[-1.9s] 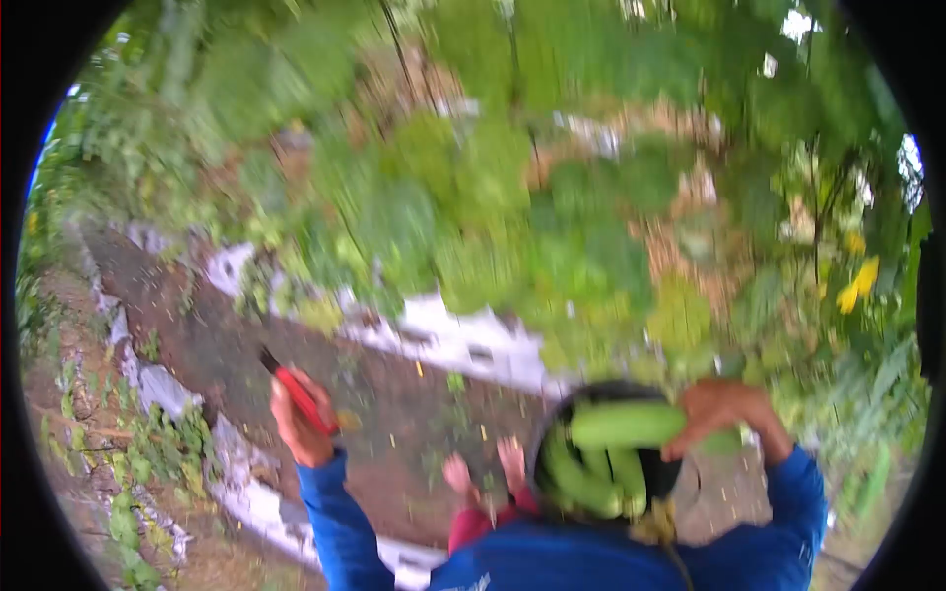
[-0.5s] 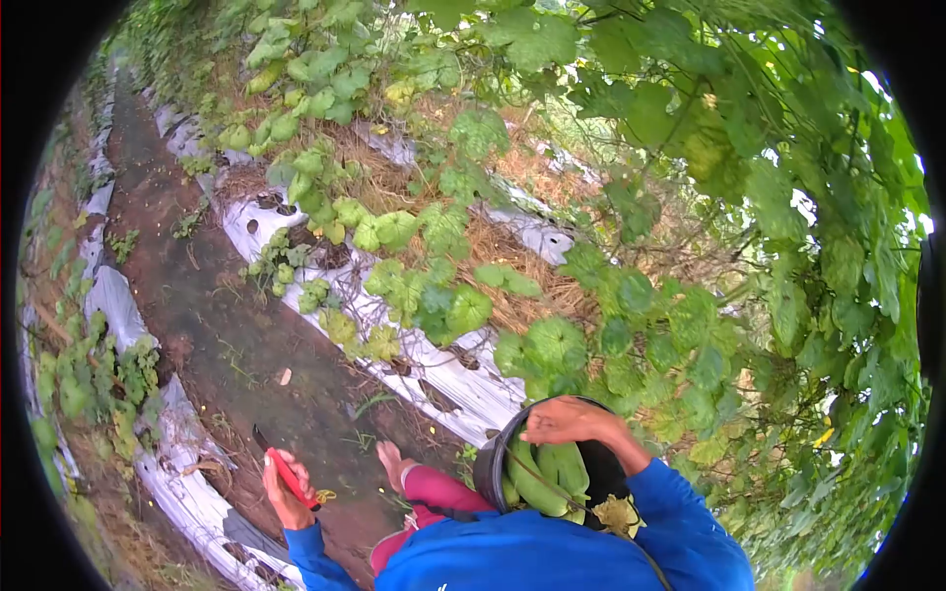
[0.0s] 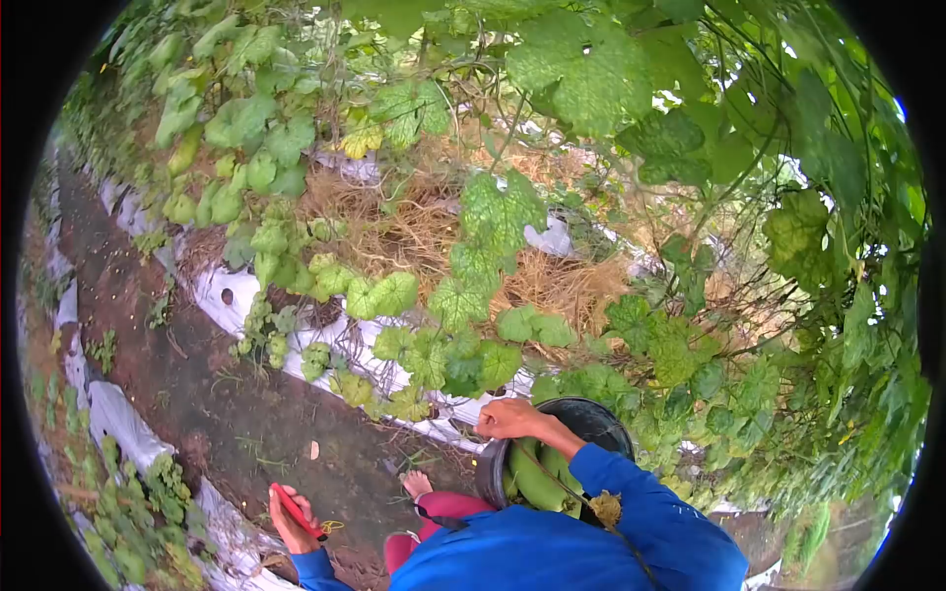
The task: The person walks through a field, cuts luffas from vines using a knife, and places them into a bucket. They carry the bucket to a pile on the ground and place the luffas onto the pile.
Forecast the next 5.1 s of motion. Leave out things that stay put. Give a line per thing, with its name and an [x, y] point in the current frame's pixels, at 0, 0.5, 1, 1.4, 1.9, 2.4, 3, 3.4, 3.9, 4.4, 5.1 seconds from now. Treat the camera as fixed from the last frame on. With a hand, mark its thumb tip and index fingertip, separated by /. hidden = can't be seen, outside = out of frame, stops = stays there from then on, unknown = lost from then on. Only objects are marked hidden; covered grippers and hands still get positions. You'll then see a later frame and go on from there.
red-handled knife: [293, 508] [234, 430] [224, 392] [316, 370] [367, 365] [319, 395] [221, 460] [152, 445] [97, 425] [77, 392] [45, 318]
black bucket: [556, 461] [507, 451] [442, 439] [565, 451] [614, 432] hidden hidden hidden [238, 328] [152, 286] [103, 255]
left hand: [268, 492]/[288, 495] [218, 411]/[235, 419] [213, 369]/[230, 381] [308, 352]/[324, 366] [359, 350]/[373, 364] [313, 393]/[333, 399] [210, 452]/[228, 454] unknown
right hand: [481, 434]/[491, 429] [431, 408]/[444, 407] [459, 261]/[466, 267] [677, 134]/[695, 116] [682, 199]/[703, 186] [701, 181]/[703, 161] [390, 298]/[390, 275] unknown

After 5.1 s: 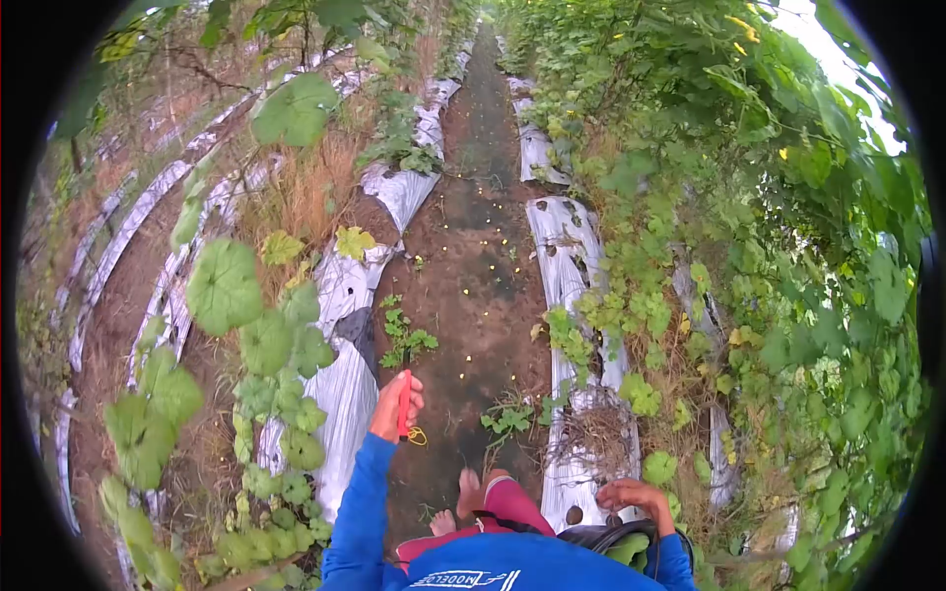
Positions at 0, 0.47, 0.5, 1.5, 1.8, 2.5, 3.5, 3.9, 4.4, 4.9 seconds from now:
red-handled knife: [405, 394] [411, 308] [419, 300] [451, 143] [461, 139] [455, 116] [479, 78] [468, 81] [488, 58] [487, 64]
black bucket: [621, 550] [617, 406] [618, 395] hidden hidden [558, 125] [546, 92] [539, 81] [534, 72] [538, 68]
left hand: [399, 376]/[413, 390] [403, 290]/[415, 304] [411, 282]/[423, 296] [447, 135]/[456, 145] [458, 131]/[466, 138] [450, 108]/[455, 115] [478, 74]/[481, 79] [466, 77]/[469, 82] [488, 56]/[489, 60] [487, 62]/[489, 66]
right hand: [608, 495]/[598, 497] [608, 353]/[597, 359] [607, 342]/[596, 349] [562, 186]/[556, 193] [566, 150]/[560, 159] [539, 117]/[535, 126] [532, 89]/[530, 94] [526, 79]/[524, 83] [529, 69]/[528, 73] [533, 65]/[531, 69]

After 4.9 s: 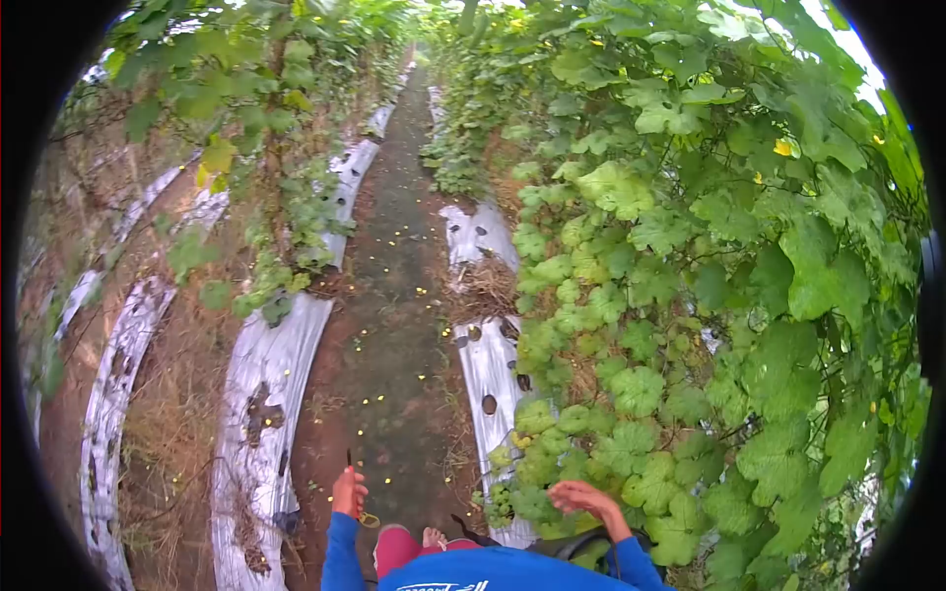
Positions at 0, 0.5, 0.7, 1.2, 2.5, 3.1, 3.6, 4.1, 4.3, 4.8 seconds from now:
red-handled knife: [350, 477] [322, 367] [324, 307] [346, 185] hidden hidden hidden hidden hidden [475, 19]
black bucket: [591, 554] [565, 421] [544, 370] [505, 275] hidden hidden hidden hidden [449, 87] hidden
thick green luffa: [469, 15] hidden hidden hidden [490, 13] [493, 17] [487, 24] [482, 30] stops
left hand: [348, 469]/[361, 482] [319, 357]/[329, 370] [321, 298]/[331, 311] [345, 180]/[350, 190] outside/[449, 2] outside unknown
right hand: [565, 492]/[552, 493] [512, 369]/[505, 376] [505, 322]/[502, 331] [480, 247]/[476, 256] [466, 4]/[470, 7] [471, 8]/[474, 11] unknown

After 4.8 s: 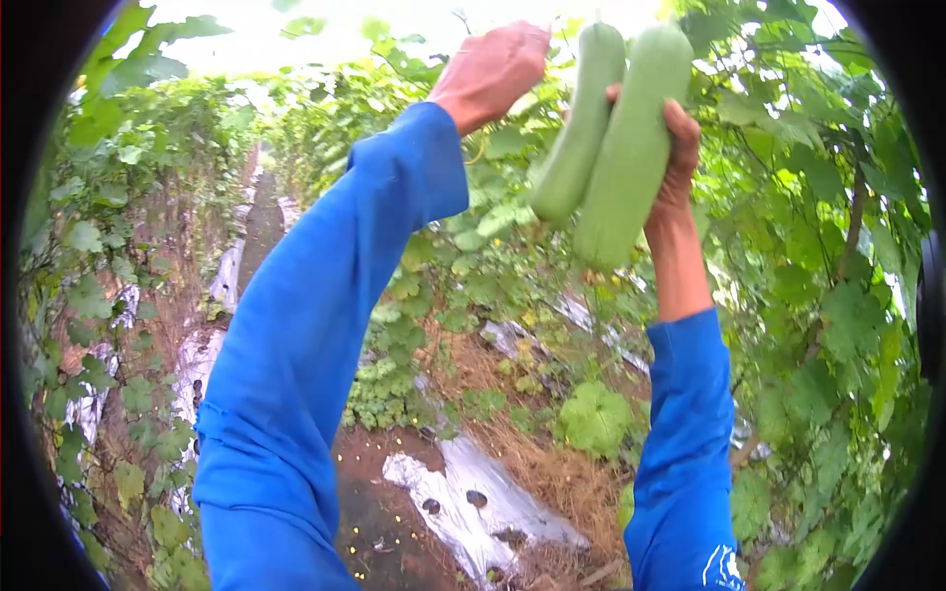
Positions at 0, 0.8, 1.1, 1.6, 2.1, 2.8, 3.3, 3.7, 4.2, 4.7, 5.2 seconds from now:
red-handled knife: [538, 40] [395, 93] [300, 279] [260, 492] outside [274, 577] [229, 444] [222, 386] [234, 301] [262, 171] [329, 96]
black bucket: hidden hidden outside outside outside [525, 562] [439, 491] [387, 413] [319, 286] [313, 263] [314, 210]
thick green luffa: [634, 145] [714, 254] [624, 402] outside outside [558, 552] hidden hidden hidden hidden hidden
slender curved green luffa: [582, 124] [639, 233] [590, 409] outside outside outside hidden hidden hidden hidden hidden
left hand: [544, 38]/[536, 56] [404, 96]/[397, 94] [261, 248]/[271, 219] [255, 472]/[262, 485] [268, 579]/outside [264, 566]/[280, 577] [223, 434]/[234, 446] [218, 376]/[227, 387] [234, 295]/[237, 304] [266, 170]/[263, 178] [332, 83]/[336, 84]
right hand: [676, 105]/[612, 96] [727, 221]/[656, 204] [630, 395]/[597, 385] outside outside [542, 517]/[561, 520] [419, 456]/[429, 465] [373, 387]/[376, 397] [335, 227]/[339, 229] [349, 75]/[361, 71] [333, 87]/[344, 77]

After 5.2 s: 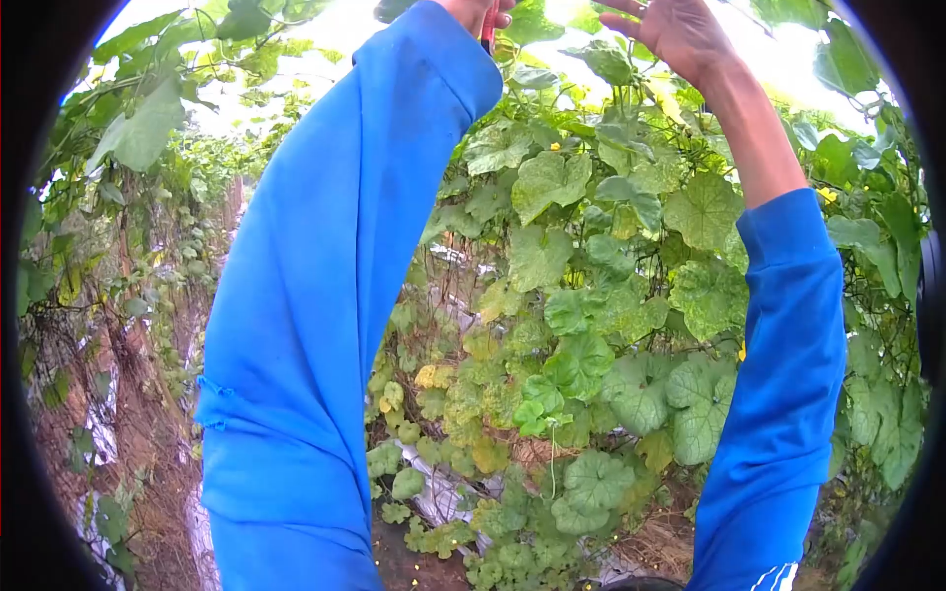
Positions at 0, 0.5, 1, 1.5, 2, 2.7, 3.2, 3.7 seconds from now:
red-handled knife: [489, 21] [475, 34] [461, 48] [446, 64] [469, 42] [509, 10] outside hidden
black bucket: [645, 585] hidden hidden hidden hidden hidden [586, 583] [545, 522]
leafy vine shoot: [573, 337] [573, 337] [573, 337] [532, 342] [734, 369] [658, 89] hidden hidden
vine with small young luffa: hidden [474, 159] [466, 159] [457, 159] [490, 164] [408, 169] [397, 195] [395, 290]
left hand: outside [539, 0]/[543, 1] unknown
right hand: outside [632, 4]/outside unknown

